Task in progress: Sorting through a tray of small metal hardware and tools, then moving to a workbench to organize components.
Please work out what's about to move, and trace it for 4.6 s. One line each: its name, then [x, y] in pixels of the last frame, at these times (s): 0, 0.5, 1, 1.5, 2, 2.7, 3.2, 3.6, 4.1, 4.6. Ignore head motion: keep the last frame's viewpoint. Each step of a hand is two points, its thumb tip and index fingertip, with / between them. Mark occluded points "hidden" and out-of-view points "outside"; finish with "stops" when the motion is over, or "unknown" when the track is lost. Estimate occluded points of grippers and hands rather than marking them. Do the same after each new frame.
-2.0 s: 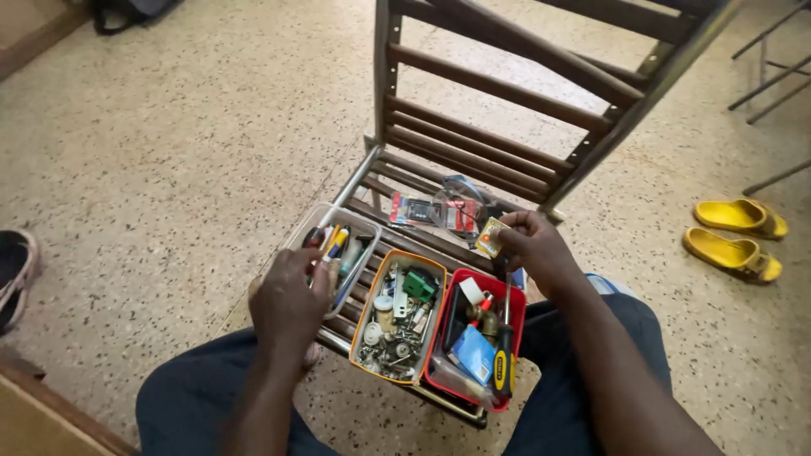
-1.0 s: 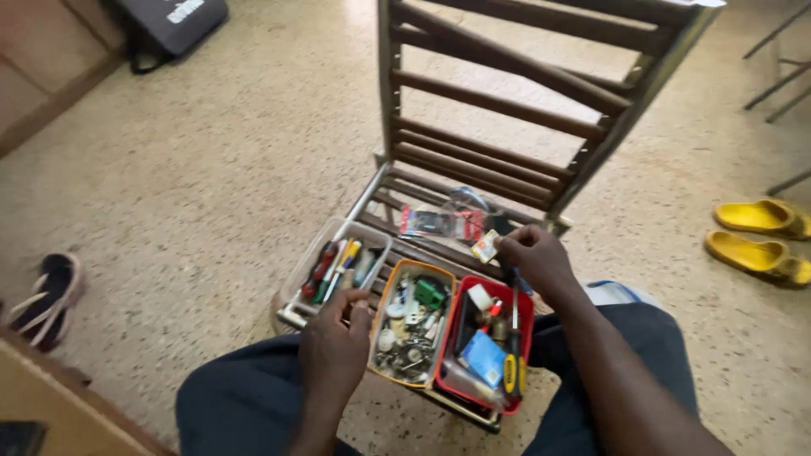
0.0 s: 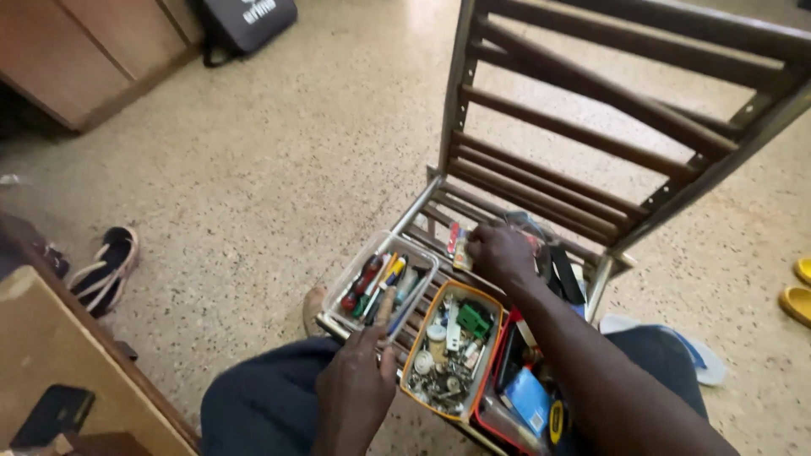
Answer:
yellow and black screwdriver: [556, 415] [556, 415] [609, 409] [555, 389] [646, 384] [641, 370] [574, 368] [517, 366] [576, 335] [556, 328]
blue packet: [527, 399] [527, 399] [527, 399] [538, 401] [601, 343] [607, 322] [570, 303] [579, 327] stops
clear plastic bag of small parts: [506, 424] [506, 424] [506, 424] [506, 424] [523, 429] [485, 361] [409, 329] [429, 332] [507, 318] [508, 338]
left hand: [390, 353]/[387, 331] [460, 372]/[464, 364] [502, 415]/[517, 406] [511, 433]/[510, 431] [495, 434]/[502, 443] [468, 374]/[466, 362] [388, 337]/[383, 326] [408, 347]/[401, 303] [381, 347]/[381, 338] [432, 365]/[423, 355]
right hand: [475, 244]/[472, 244] [575, 329]/[592, 350] [616, 375]/[600, 391] [539, 436]/[550, 376] [618, 355]/[605, 354] [611, 329]/[604, 341] [571, 304]/[582, 316] [483, 392]/[475, 363] [542, 337]/[549, 340] [519, 350]/[529, 328]

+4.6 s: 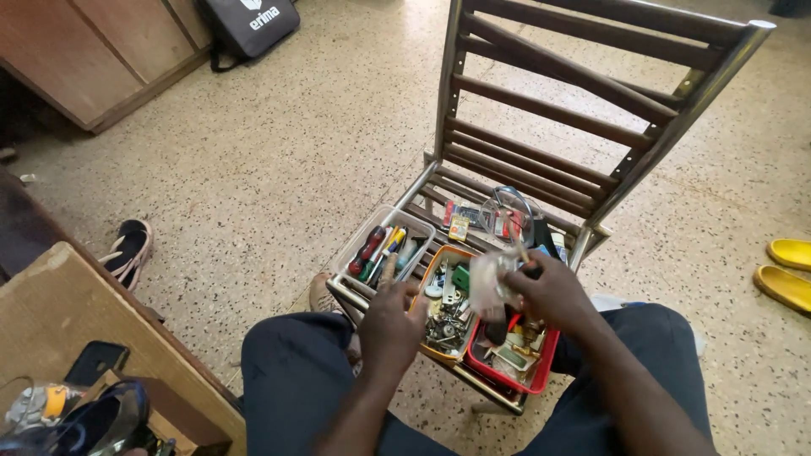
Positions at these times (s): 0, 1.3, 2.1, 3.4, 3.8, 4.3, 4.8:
yellow and black screwdriver: [531, 267] [544, 301] [553, 292] [579, 253] [573, 285] [515, 299] [587, 334]
clear plastic bag of small parts: [492, 281] [470, 297] stops
brass tap: hidden hidden [525, 301] [545, 247] stops
red and black flat case: [495, 328] [495, 328] [495, 328] [495, 328] [495, 328] [497, 317] [543, 294]
left hand: [426, 303]/[419, 297] [470, 320]/[469, 297] [506, 317]/[501, 297] [432, 286]/[441, 282] [417, 282]/[422, 276] [442, 289]/[446, 287] [440, 297]/[447, 293]
right hand: [498, 283]/[509, 270] [525, 326]/[530, 313] [520, 309]/[525, 317] [555, 247]/[562, 259] [554, 256]/[556, 276] [478, 308]/[507, 314] [554, 301]/[548, 286]

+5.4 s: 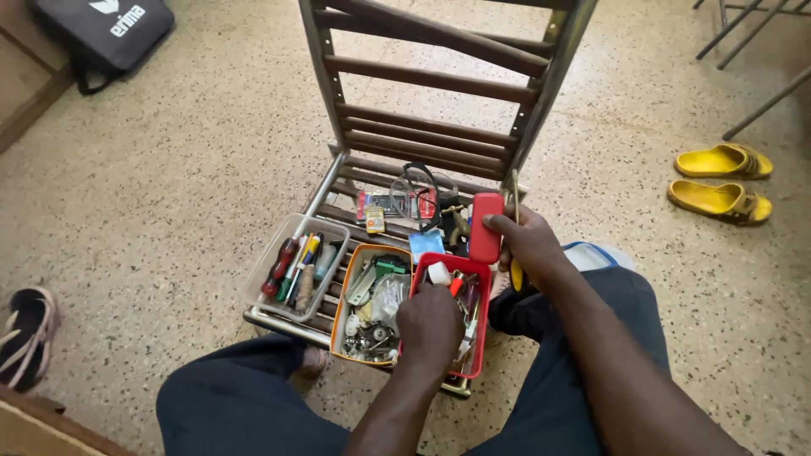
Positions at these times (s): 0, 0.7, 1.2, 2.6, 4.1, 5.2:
yellow and black screwdriver: [516, 260] [510, 256] [513, 250] [515, 253] [487, 224] [512, 249]
red and black flat case: [485, 227] [477, 225] [486, 215] [488, 216] [458, 249] [461, 251]
orange utility knife: [455, 288] [303, 246] [325, 263] stops
thin yellow rod tool: hidden hidden hidden hidden [415, 290] [506, 214]
left hand: [443, 308]/[439, 307] [305, 267]/[301, 258] [379, 292]/[382, 283] [465, 326]/[454, 336] [414, 303]/[421, 307] [472, 324]/[451, 329]
right hand: [485, 219]/[489, 218] [479, 218]/[482, 217] [488, 206]/[494, 206] [486, 209]/[493, 209] [468, 222]/[466, 221] [493, 196]/[487, 208]

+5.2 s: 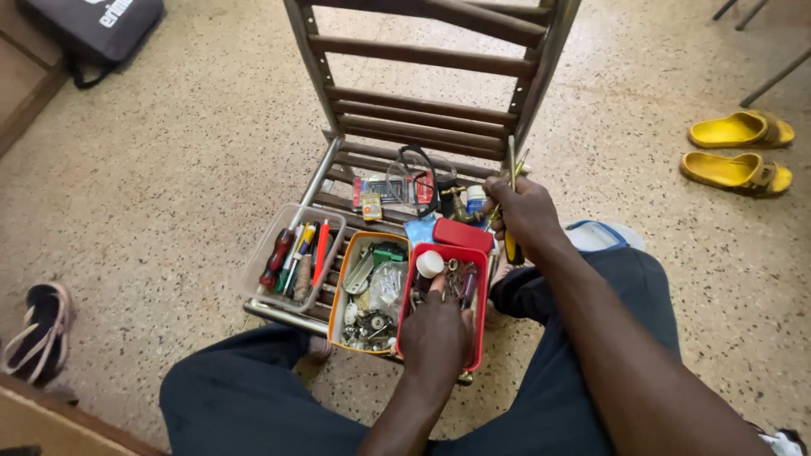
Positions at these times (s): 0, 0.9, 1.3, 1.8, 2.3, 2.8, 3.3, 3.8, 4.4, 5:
yellow and black screwdriver: [512, 233] [510, 238] [507, 239] [510, 242] [511, 263] [492, 257] [494, 248] [505, 252] [453, 273] [438, 289]
thin yellow rod tool: [504, 196] [500, 201] [498, 197] [502, 199] [477, 225] [465, 223] [477, 220] [486, 221] [436, 265] [425, 284]
purple and black tool: [468, 288] [468, 288] [468, 288] [468, 288] [469, 282] [430, 263] [294, 262] stops
left hand: [472, 311]/[452, 316] [464, 292]/[455, 299] [465, 321]/[467, 336] [481, 314]/[460, 334] [470, 316]/[461, 335] [411, 296]/[404, 289] [272, 296]/[265, 291] [390, 304]/[395, 293] [402, 308]/[406, 304] [395, 311]/[401, 303]
right hand: [490, 178]/[485, 191] [483, 187]/[484, 195] [480, 186]/[480, 197] [483, 191]/[483, 202] [468, 250]/[469, 249] [443, 221]/[447, 243] [455, 217]/[462, 227] [457, 216]/[470, 238] [447, 290]/[452, 291] [456, 301]/[449, 295]

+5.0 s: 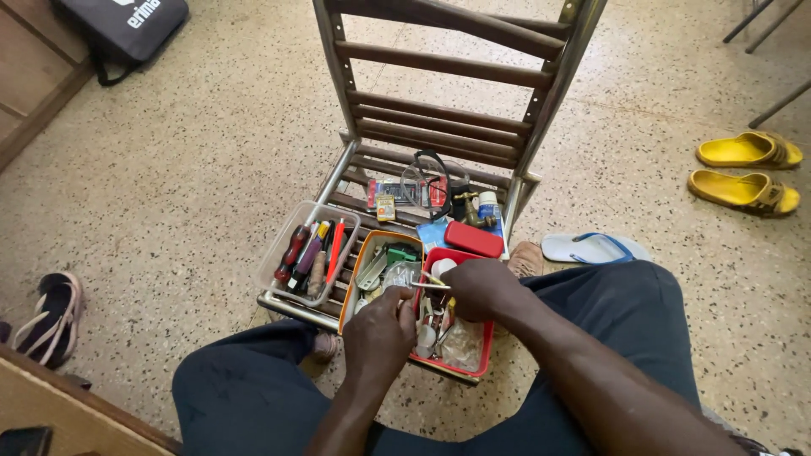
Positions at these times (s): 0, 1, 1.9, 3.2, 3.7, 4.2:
yellow and black screwdriver: [446, 288] [462, 253] [472, 243] [449, 222] [479, 312] [456, 319]
thin yellow rod tool: [433, 282] [450, 245] hidden [440, 207] [450, 273] hidden
pink-handled brush: hidden [462, 310] [463, 304] [322, 248] [319, 268] [319, 268]
small white cup: [442, 269] [469, 289] [464, 280] [444, 283] stops
left hand: [404, 306]/[410, 299] [464, 316]/[439, 332] [466, 303]/[457, 284] [328, 267]/[323, 261] [398, 309]/[402, 301] [410, 335]/[407, 332]
right hand: [463, 300]/[456, 294] [457, 271]/[477, 274] [449, 272]/[462, 261] [421, 237]/[436, 241] [436, 301]/[450, 304] [420, 307]/[421, 317]

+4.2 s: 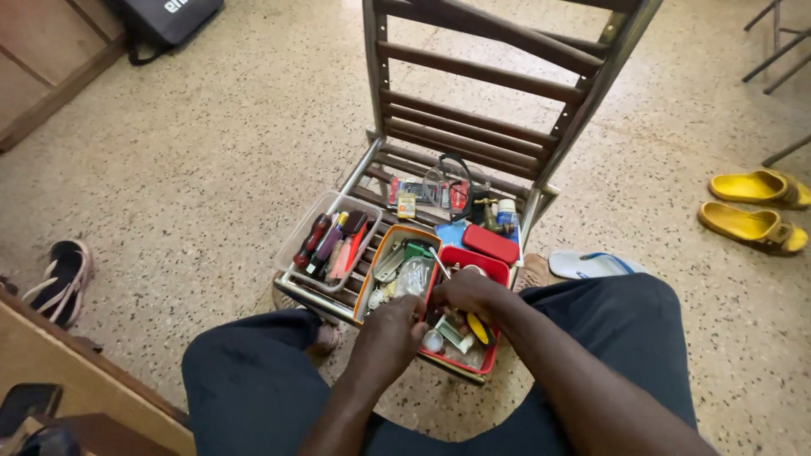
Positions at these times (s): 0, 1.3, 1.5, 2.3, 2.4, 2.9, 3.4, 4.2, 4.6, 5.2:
yellow and black screwdriver: [470, 315] [510, 280] [506, 286] [487, 312] [489, 315] [483, 307] [523, 296] [486, 303] [461, 307] [474, 304]
thin yellow rod tool: hidden [494, 231] [489, 228] [453, 267] [452, 266] [446, 259] [505, 279] [462, 263] [452, 263] [466, 279]
dark flat narrow tool: hidden [436, 302] [436, 302] [438, 305] [439, 307] [434, 308] [445, 300] [420, 297] [414, 302] [424, 281]
left hand: [425, 326]/[422, 323] [326, 271]/[326, 272] [315, 259]/[311, 260] [439, 348]/[415, 361] [440, 352]/[435, 349] [434, 348]/[432, 354] [426, 291]/[445, 302] [421, 300]/[427, 309] [417, 299]/[428, 309] [424, 303]/[418, 310]
right hand: [436, 301]/[436, 311] [465, 238]/[465, 236] [464, 242]/[462, 238] [447, 293]/[455, 299] [440, 300]/[456, 309] [439, 287]/[444, 283] [472, 263]/[488, 275] [430, 261]/[446, 279] [427, 244]/[429, 270] [447, 228]/[423, 258]

